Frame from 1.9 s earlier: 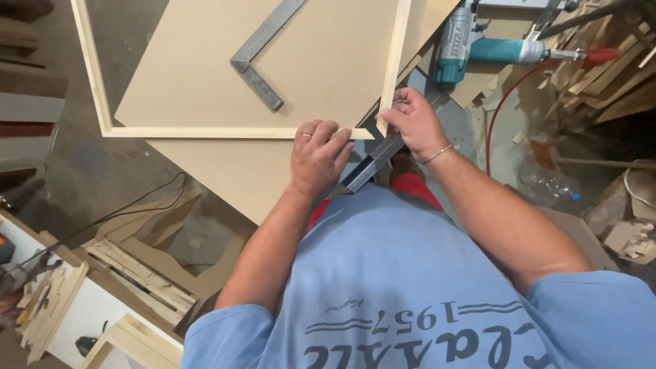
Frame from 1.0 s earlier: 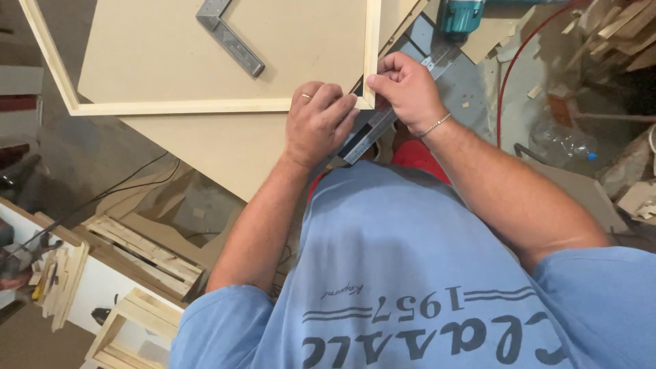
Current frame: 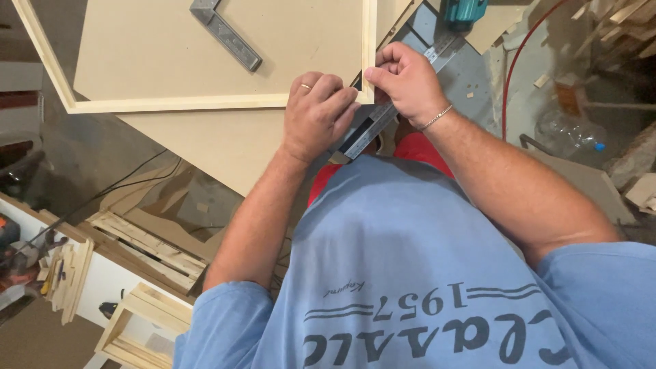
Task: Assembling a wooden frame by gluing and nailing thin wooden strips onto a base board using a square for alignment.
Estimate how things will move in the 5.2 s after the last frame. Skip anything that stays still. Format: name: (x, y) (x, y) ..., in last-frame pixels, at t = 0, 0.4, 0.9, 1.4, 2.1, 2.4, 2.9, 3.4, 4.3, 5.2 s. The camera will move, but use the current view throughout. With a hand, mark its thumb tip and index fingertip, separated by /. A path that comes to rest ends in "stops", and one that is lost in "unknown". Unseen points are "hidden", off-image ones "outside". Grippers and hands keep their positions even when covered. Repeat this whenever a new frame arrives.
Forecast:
light wooden frame: (220, 101) (223, 102) (219, 99) (210, 87) (206, 85) (197, 85) (202, 84) (203, 83) (200, 82) (203, 77)
left hand: (355, 98)/(351, 98) (358, 107)/(368, 49) (359, 102)/(371, 44) (356, 92)/(367, 33) (354, 92)/(368, 37) (351, 90)/(360, 41) (353, 89)/(368, 39) (348, 93)/(364, 45) (361, 93)/(367, 37) (362, 89)/(367, 37)
right hand: (365, 71)/(375, 71) (363, 72)/(375, 72) (365, 70)/(378, 68) (364, 59)/(376, 68) (364, 59)/(377, 67) (357, 63)/(370, 72) (361, 61)/(373, 70) (349, 210)/(351, 169) (361, 65)/(372, 80) (370, 57)/(371, 67)

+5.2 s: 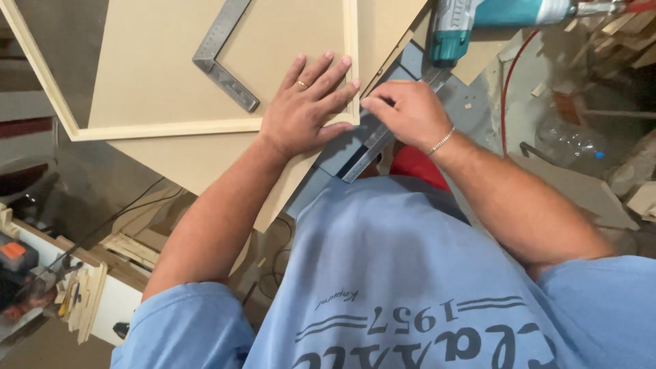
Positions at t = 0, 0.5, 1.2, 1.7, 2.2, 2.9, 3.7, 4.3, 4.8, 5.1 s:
light wooden frame: (210, 127) (216, 128) (222, 125) (245, 115) (248, 116) (249, 116) (250, 117) (237, 123) (206, 133) (191, 135)
teal and silver nail gun: (461, 18) (500, 48) (548, 85) (463, 111) (455, 116) (448, 116) (445, 122) (534, 93) (469, 9) (456, 20)
left hand: (357, 129)/(359, 81) (353, 129)/(356, 81) (355, 126)/(358, 79) (358, 125)/(360, 78) (359, 124)/(357, 80) (358, 125)/(357, 81) (357, 125)/(356, 81) (357, 128)/(359, 82) (340, 115)/(352, 81) (332, 112)/(353, 78)

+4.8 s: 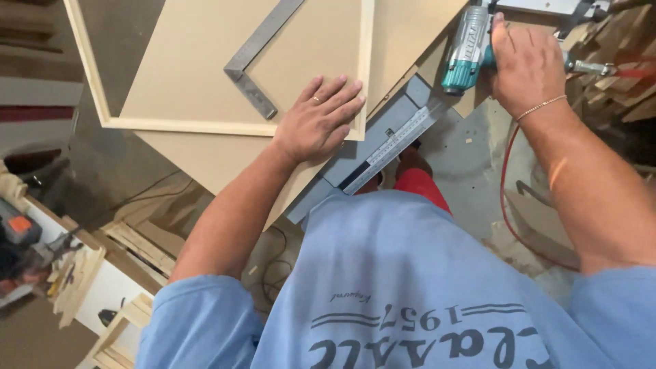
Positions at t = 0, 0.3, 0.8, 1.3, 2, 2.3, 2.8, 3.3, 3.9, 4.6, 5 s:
light wooden frame: (226, 128) (212, 129) (209, 132) (234, 137) (241, 136) (237, 136) (215, 140) (231, 138) (230, 139) (234, 136) (206, 136)
left hand: (349, 127)/(364, 99) (342, 124)/(365, 96) (342, 128)/(364, 98) (348, 140)/(374, 109) (348, 137)/(372, 106) (351, 137)/(373, 106) (342, 153)/(314, 117) stops
right hand: (502, 62)/(498, 17) (467, 84)/(469, 51) (391, 154)/(393, 158) (388, 148)/(375, 144) (382, 149)/(370, 146) (412, 151)/(389, 146) (372, 158)/(351, 145) (366, 162)/(348, 145) (375, 160)/(359, 154) (354, 154)/(360, 162) (454, 89)/(419, 100)

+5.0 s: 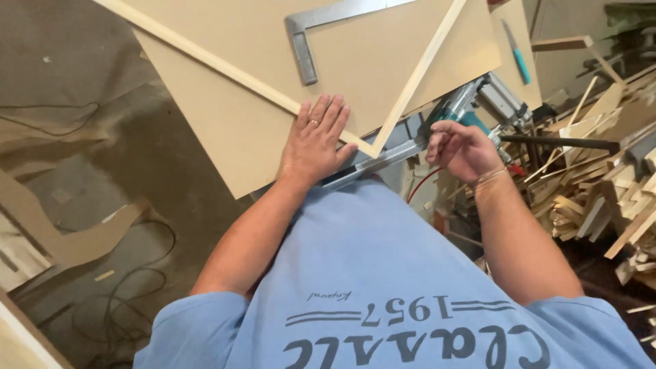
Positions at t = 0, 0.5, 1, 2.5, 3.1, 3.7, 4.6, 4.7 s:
light wooden frame: (231, 72) (254, 73) (271, 94) (330, 132) (339, 140) stops
teal-handled knife: (518, 55) (518, 55) (508, 51) (386, 120) (386, 120) (395, 111) (418, 104) (414, 118)
left hand: (357, 150)/(347, 108) (355, 144)/(333, 115) (342, 147)/(321, 133) (359, 148)/(329, 127) stops
right hand: (462, 128)/(435, 127) (559, 59)/(544, 86) (512, 62)/(513, 60) (390, 115)/(385, 111) (388, 106)/(388, 111) (389, 112)/(393, 115) (421, 120)/(413, 107) (413, 129)/(415, 132)

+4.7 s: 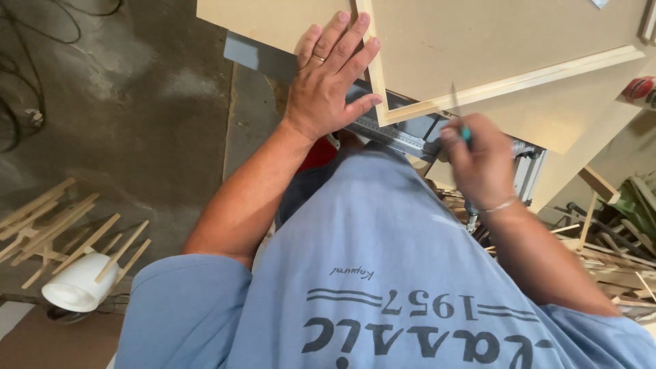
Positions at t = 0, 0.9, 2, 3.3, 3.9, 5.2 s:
light wooden frame: (374, 64) (375, 66) (363, 10) outside outside (375, 70)
teal-handled knife: (460, 121) (383, 152) (456, 102) (547, 117) outside (603, 96)
left hand: (387, 96)/(380, 41) (386, 97)/(378, 39) (378, 111)/(374, 40) (380, 117)/(379, 62) (382, 120)/(386, 100) (359, 57)/(364, 39)
right hand: (447, 131)/(446, 136) (391, 143)/(401, 145) (424, 106)/(415, 100) (515, 100)/(498, 129) outside (558, 101)/(567, 100)

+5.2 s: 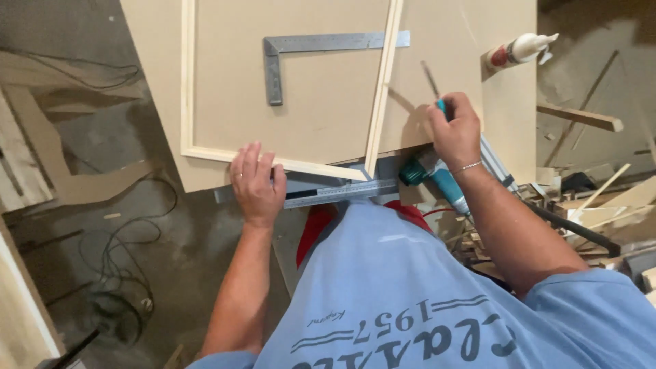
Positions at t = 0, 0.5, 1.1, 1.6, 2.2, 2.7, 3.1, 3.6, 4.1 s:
light wooden frame: (292, 165) (307, 167) (264, 160) (269, 162) (287, 167) (279, 162) (256, 147) (248, 140) (246, 140)
teal-handled knife: (437, 95) (531, 128) (518, 124) (506, 126) stops
left hand: (277, 164)/(273, 154) (305, 173)/(298, 165) (326, 175)/(322, 166) (346, 173)/(346, 168) (288, 84)/(262, 55) (275, 53)/(251, 43) (335, 176)/(328, 167) (327, 173)/(323, 164) (326, 173)/(322, 164)
right hand: (433, 107)/(441, 103) (517, 134)/(526, 134) (510, 123)/(521, 130) (375, 170)/(369, 141) (368, 168)/(360, 149) (366, 169)/(360, 150) (354, 164)/(352, 146) (341, 164)/(344, 144) (341, 166)/(342, 145)

